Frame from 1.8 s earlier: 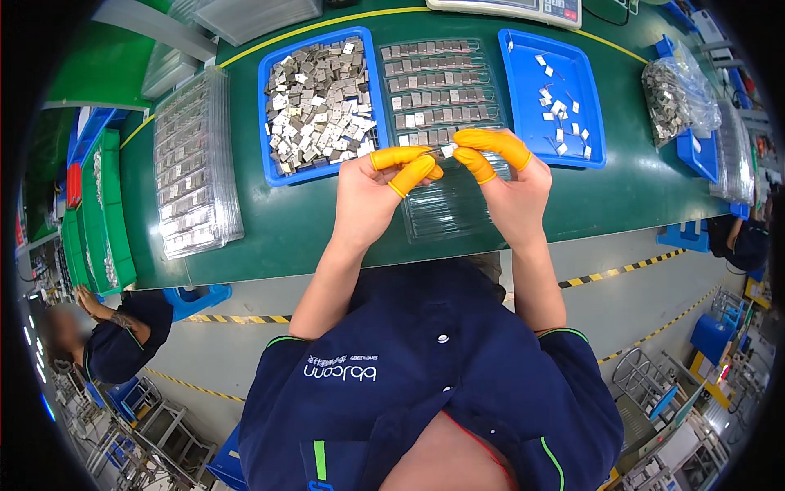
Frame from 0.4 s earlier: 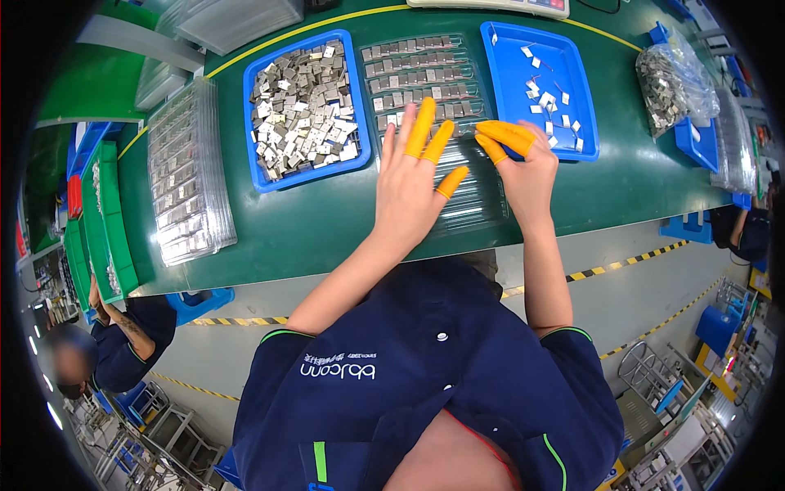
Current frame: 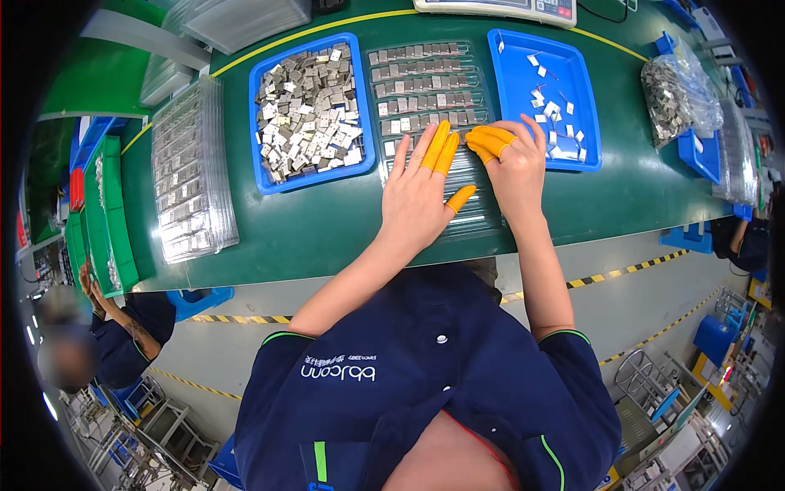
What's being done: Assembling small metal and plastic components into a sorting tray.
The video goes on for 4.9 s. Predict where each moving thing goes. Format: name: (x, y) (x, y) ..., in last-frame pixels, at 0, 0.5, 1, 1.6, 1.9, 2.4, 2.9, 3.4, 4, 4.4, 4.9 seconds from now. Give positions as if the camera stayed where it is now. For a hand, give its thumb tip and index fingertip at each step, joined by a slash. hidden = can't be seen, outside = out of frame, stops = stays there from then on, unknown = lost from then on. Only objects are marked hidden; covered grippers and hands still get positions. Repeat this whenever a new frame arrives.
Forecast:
small metal shell: hidden hidden hidden hidden (329, 133) (370, 149) (402, 143) (429, 164) (454, 207) (462, 166) (459, 160)
white plastic insert with wire: hidden hidden hidden hidden hidden (531, 81) (467, 121) (439, 167) (458, 211) (462, 187) (467, 158)
left hand: (468, 187)/(454, 139) (430, 171)/(431, 143) (322, 148)/(312, 136) (331, 136)/(328, 129) (320, 142)/(312, 123) (359, 160)/(360, 142) (393, 154)/(390, 134) (420, 167)/(418, 151) (442, 203)/(444, 190) (452, 174)/(458, 157) (452, 173)/(456, 151)
right hand: (485, 147)/(479, 137) (495, 126)/(494, 110) (557, 69)/(542, 56) (541, 79)/(539, 67) (537, 79)/(534, 67) (538, 72)/(545, 64) (477, 128)/(481, 108) (457, 173)/(459, 149) (458, 220)/(458, 197) (471, 189)/(474, 172) (474, 178)/(484, 160)

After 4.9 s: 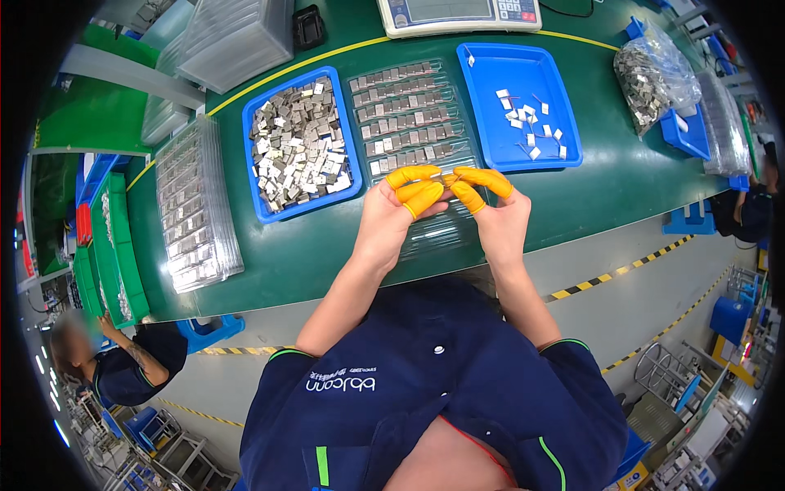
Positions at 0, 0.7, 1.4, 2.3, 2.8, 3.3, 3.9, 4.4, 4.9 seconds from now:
small metal shell: (442, 176) (452, 217) (447, 152) hidden hidden (445, 151) stops
white plastic insert with wire: (448, 173) (456, 219) hidden hidden hidden hidden hidden hidden hidden
left hand: (434, 188)/(437, 167) (441, 218)/(448, 197) (437, 168)/(430, 144) (451, 188)/(451, 154) (454, 191)/(448, 158) (433, 191)/(419, 151) (385, 193)/(384, 170) (311, 161)/(298, 146) (316, 156)/(305, 149)
right hand: (458, 191)/(464, 173) (463, 227)/(453, 215) (470, 167)/(469, 153) (482, 158)/(471, 143) (477, 170)/(472, 152) (466, 176)/(462, 154) (487, 88)/(487, 75) (483, 70)/(491, 62) (491, 74)/(495, 60)

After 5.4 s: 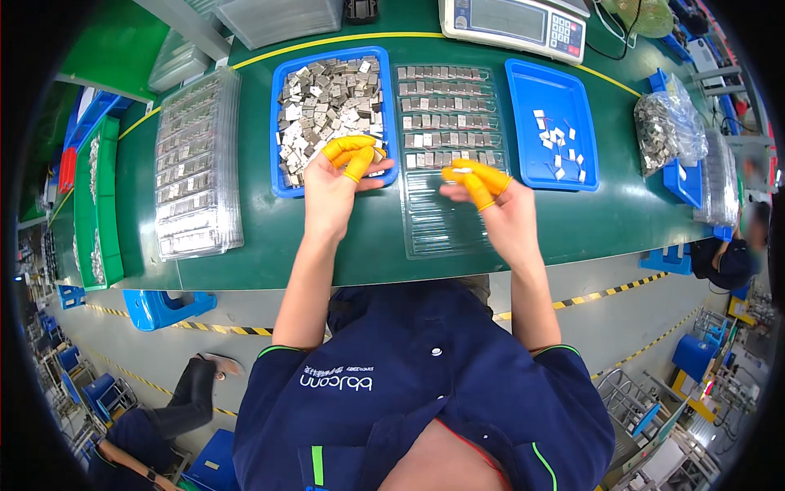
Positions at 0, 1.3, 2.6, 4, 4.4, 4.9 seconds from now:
small metal shell: (377, 150) (419, 191) (416, 224) (412, 180) stops
white plastic insert with wire: (462, 171) (431, 189) (421, 227) hidden hidden hidden
left hand: (371, 150)/(372, 143) (411, 201)/(410, 183) (407, 231)/(406, 214) (348, 164)/(342, 145) (355, 164)/(346, 150) (354, 168)/(352, 156)
right hand: (468, 181)/(458, 165) (442, 199)/(445, 184) (423, 227)/(418, 215) (532, 154)/(532, 136) (540, 156)/(545, 143) (555, 164)/(562, 152)

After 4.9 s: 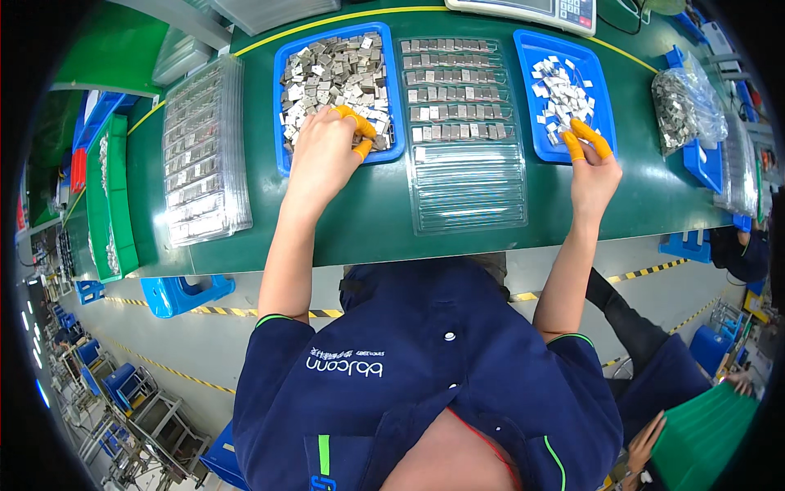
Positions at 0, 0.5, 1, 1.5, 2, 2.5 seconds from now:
small metal shell: hidden (408, 134) (428, 152) (428, 148) (436, 147) (410, 156)
white plastic insert with wire: (565, 128) (485, 135) (438, 152) (442, 154) (449, 150) (420, 158)
left hand: (360, 144)/(358, 132) (404, 149)/(402, 123) (428, 161)/(423, 136) (419, 158)/(414, 135) (425, 157)/(420, 136) (402, 162)/(402, 146)
right hand: (570, 137)/(576, 125) (493, 148)/(500, 127) (446, 169)/(450, 141) (450, 166)/(451, 143) (456, 164)/(456, 142) (430, 173)/(428, 151)

